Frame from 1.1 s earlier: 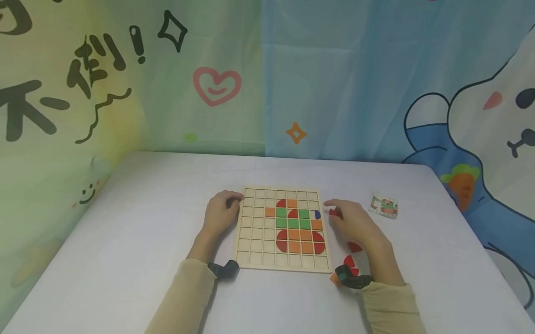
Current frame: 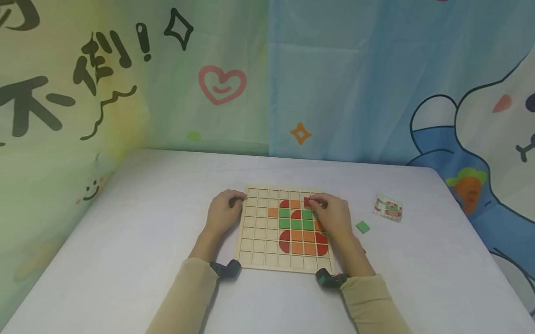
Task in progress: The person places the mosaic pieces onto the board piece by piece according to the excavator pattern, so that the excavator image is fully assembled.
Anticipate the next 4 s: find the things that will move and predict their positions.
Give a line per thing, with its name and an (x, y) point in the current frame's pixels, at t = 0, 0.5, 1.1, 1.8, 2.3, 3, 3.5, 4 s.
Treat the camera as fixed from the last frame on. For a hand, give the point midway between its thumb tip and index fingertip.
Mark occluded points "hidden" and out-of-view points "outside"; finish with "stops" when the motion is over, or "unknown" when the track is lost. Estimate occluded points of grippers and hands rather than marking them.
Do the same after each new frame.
green square tile: (345, 217) (345, 217) (345, 216) (345, 216) (340, 212) (294, 200) (267, 206) (263, 208)
right hand: (315, 199) (311, 202) (315, 203) (348, 215) (344, 211) (301, 198) (275, 204) (271, 205)

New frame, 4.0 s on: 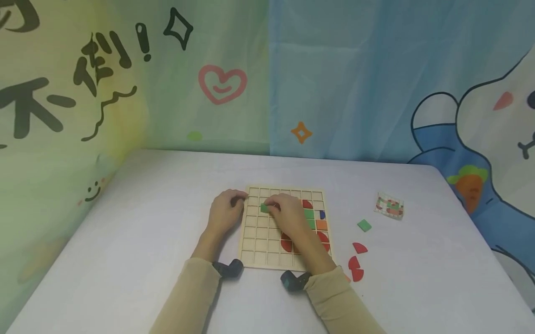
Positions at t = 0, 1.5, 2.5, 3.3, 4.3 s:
red quarter-circle tile: (359, 248) (359, 248) (354, 245) (340, 233) (294, 197)
right hand: (272, 204) (300, 206) (358, 243) (343, 233) (304, 196)

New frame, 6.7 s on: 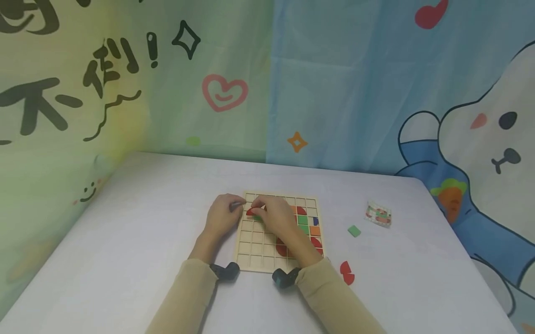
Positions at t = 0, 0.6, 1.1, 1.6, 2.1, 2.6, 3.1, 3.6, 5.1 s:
green square tile: (354, 231) (354, 231) (354, 231) (354, 231) (354, 230) (354, 229) (348, 221) (302, 197) (246, 225)
right hand: (259, 208) (256, 212) (256, 213) (274, 209) (340, 211) (357, 227) (351, 219) (308, 195) (254, 222)

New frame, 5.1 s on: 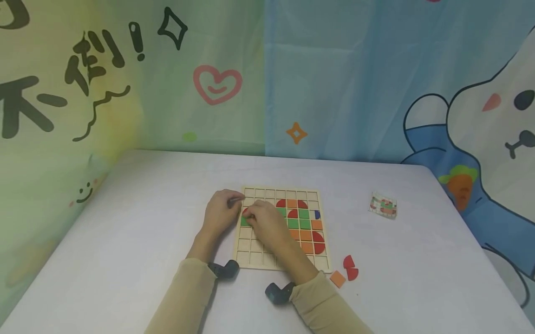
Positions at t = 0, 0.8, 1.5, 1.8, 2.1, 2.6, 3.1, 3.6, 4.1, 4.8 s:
orange square tile: (338, 278) (338, 278) (338, 278) (338, 264) (339, 252) (332, 229) (331, 220) (291, 207) (249, 227) (246, 232)
right hand: (252, 218) (306, 218) (334, 239) (334, 245) (337, 228) (333, 224) (333, 216) (297, 205) (257, 220) (255, 228)

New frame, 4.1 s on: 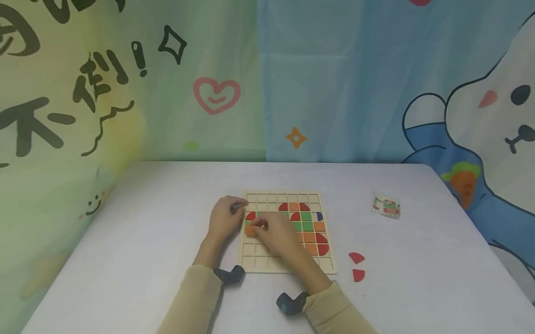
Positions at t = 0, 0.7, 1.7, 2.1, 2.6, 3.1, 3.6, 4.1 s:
red quarter-circle tile: (356, 257) (356, 257) (356, 257) (356, 257) (339, 236) (336, 231) (336, 225) (320, 206)
right hand: (259, 224) (257, 232) (283, 224) (346, 243) (343, 232) (340, 233) (337, 226) (319, 206)

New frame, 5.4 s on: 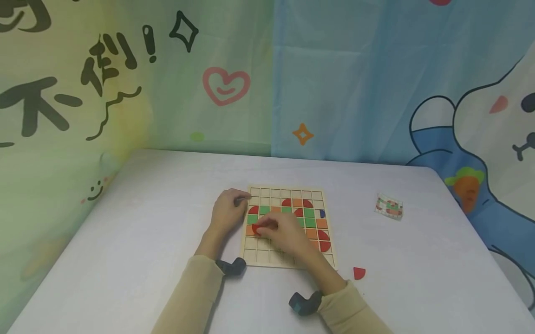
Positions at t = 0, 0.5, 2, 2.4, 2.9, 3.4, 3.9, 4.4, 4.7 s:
red quarter-circle tile: (257, 228) (251, 239) stops
red quarter-circle tile: (359, 273) (359, 273) (359, 273) (355, 266) (345, 258) (343, 225) (340, 224) (340, 225) (339, 218)
right hand: (262, 226) (258, 237) (347, 235) (348, 235) (344, 232) (343, 225) (340, 224) (341, 226) (341, 218)

